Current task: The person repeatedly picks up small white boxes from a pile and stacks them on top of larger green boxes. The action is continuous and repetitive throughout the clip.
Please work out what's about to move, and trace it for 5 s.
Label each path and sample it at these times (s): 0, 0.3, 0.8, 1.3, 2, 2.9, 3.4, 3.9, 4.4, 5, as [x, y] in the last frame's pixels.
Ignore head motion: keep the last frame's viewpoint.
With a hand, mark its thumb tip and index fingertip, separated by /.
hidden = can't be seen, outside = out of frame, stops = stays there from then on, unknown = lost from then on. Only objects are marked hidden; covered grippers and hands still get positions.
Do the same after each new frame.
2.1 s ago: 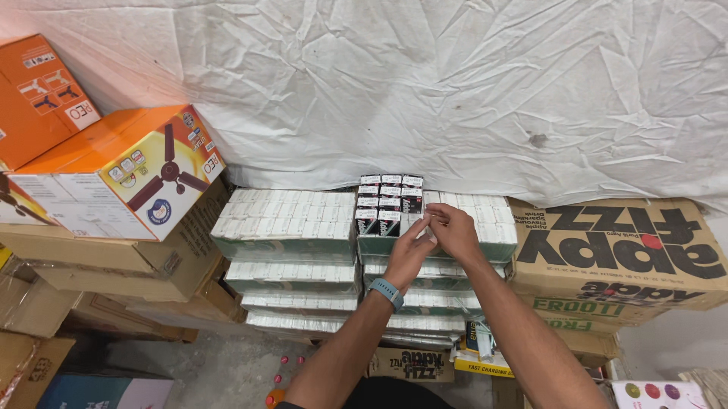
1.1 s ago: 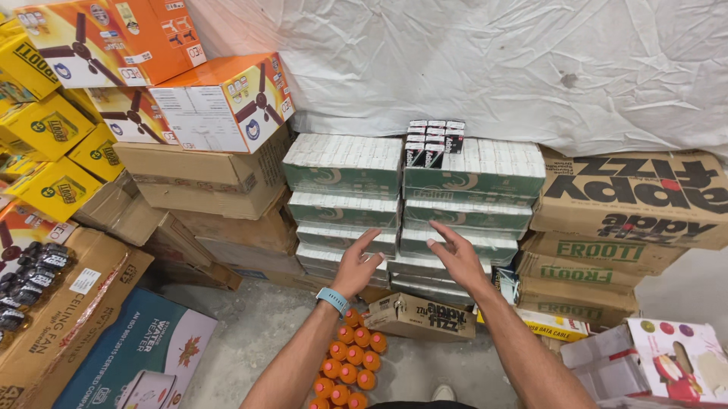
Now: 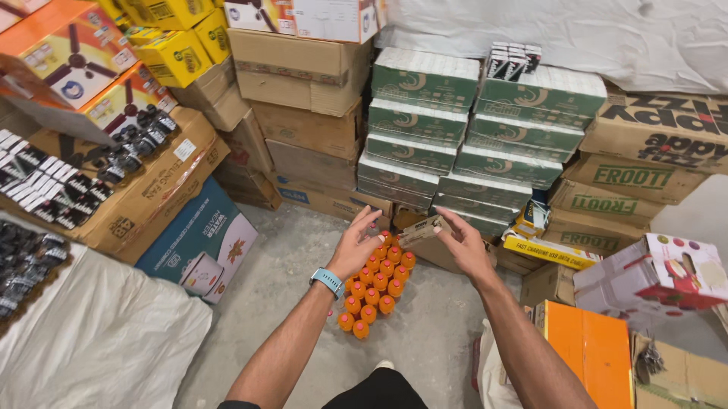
small black and white Appy drink carton: hidden hidden hidden hidden [4, 156] [4, 156] [8, 157] [22, 164] [10, 158] [68, 157]
left hand: [382, 238]/[382, 211] [338, 265]/[335, 232] [206, 267]/[199, 240] [93, 261]/[88, 236] [55, 208]/[49, 197] [13, 173]/outside [16, 173]/[4, 165] [27, 179]/[14, 165] [6, 175]/outside [48, 161]/[62, 155]
right hand: [436, 231]/[438, 207] [391, 251]/[389, 223] [253, 242]/[250, 215] [147, 233]/[144, 213] [91, 183]/[78, 170] [17, 165]/[24, 150] [21, 169]/[22, 149] [27, 170]/[26, 154] [18, 164]/[17, 147] [77, 166]/[81, 148]

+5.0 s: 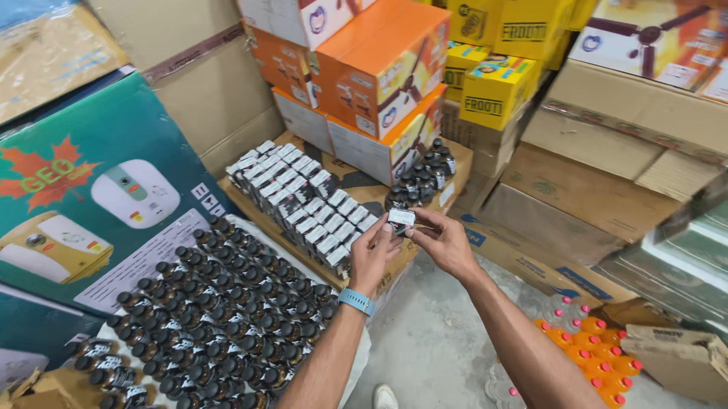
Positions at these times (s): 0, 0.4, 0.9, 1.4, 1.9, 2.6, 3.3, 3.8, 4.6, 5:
small black and white Appy drink carton: [400, 220] [558, 295] outside outside outside outside outside outside outside outside
left hand: [390, 227]/[388, 214] [558, 297]/[542, 282] outside outside outside outside outside outside outside outside
right hand: [408, 234]/[411, 210] [560, 313]/[568, 284] outside outside outside outside outside outside outside outside

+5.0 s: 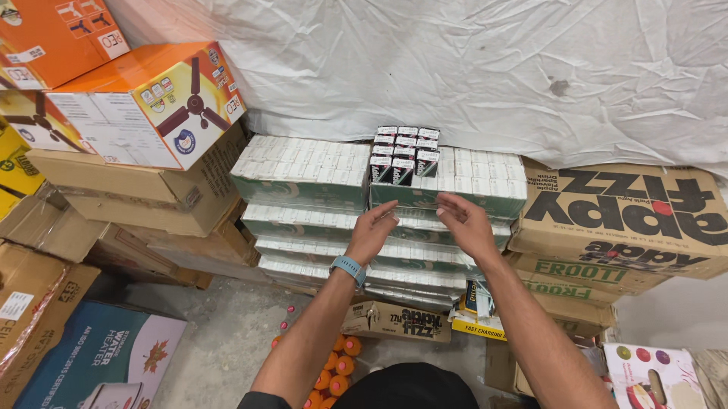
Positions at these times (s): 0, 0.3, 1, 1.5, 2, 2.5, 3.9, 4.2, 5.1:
left hand: [397, 219]/[397, 200] [375, 259]/[379, 232] [290, 359]/[305, 323] outside/[265, 408] outside outside outside outside outside
right hand: [439, 213]/[440, 194] [426, 253]/[429, 229] [346, 363]/[358, 332] outside outside outside outside outside outside

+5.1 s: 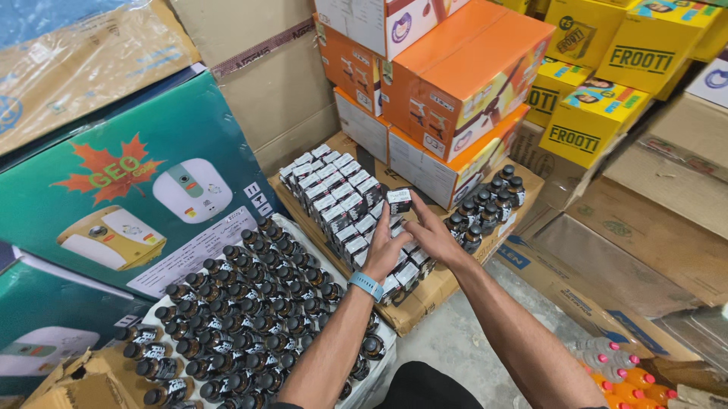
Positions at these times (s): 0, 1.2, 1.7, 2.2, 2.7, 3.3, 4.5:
small black and white Appy drink carton: [399, 201] outside outside outside outside outside outside
left hand: [413, 233]/[384, 202] outside outside outside outside outside outside
right hand: [406, 226]/[410, 188] outside outside outside outside outside outside

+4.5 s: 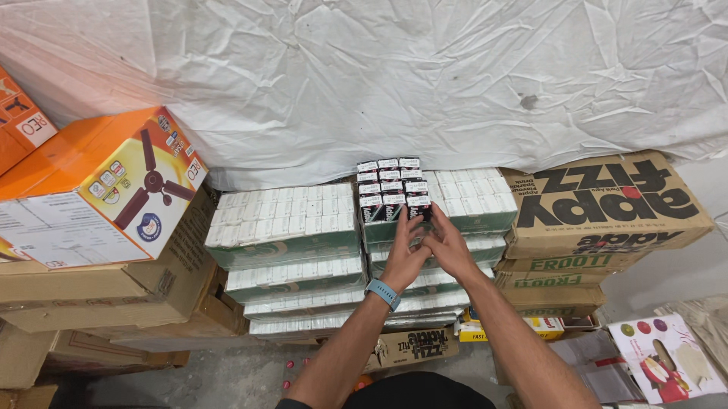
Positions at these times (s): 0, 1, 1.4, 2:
left hand: [428, 251]/[403, 209] [440, 294]/[431, 252] [444, 377]/[426, 329] outside
right hand: [426, 242]/[434, 202] [451, 283]/[458, 243] [472, 363]/[471, 314] outside

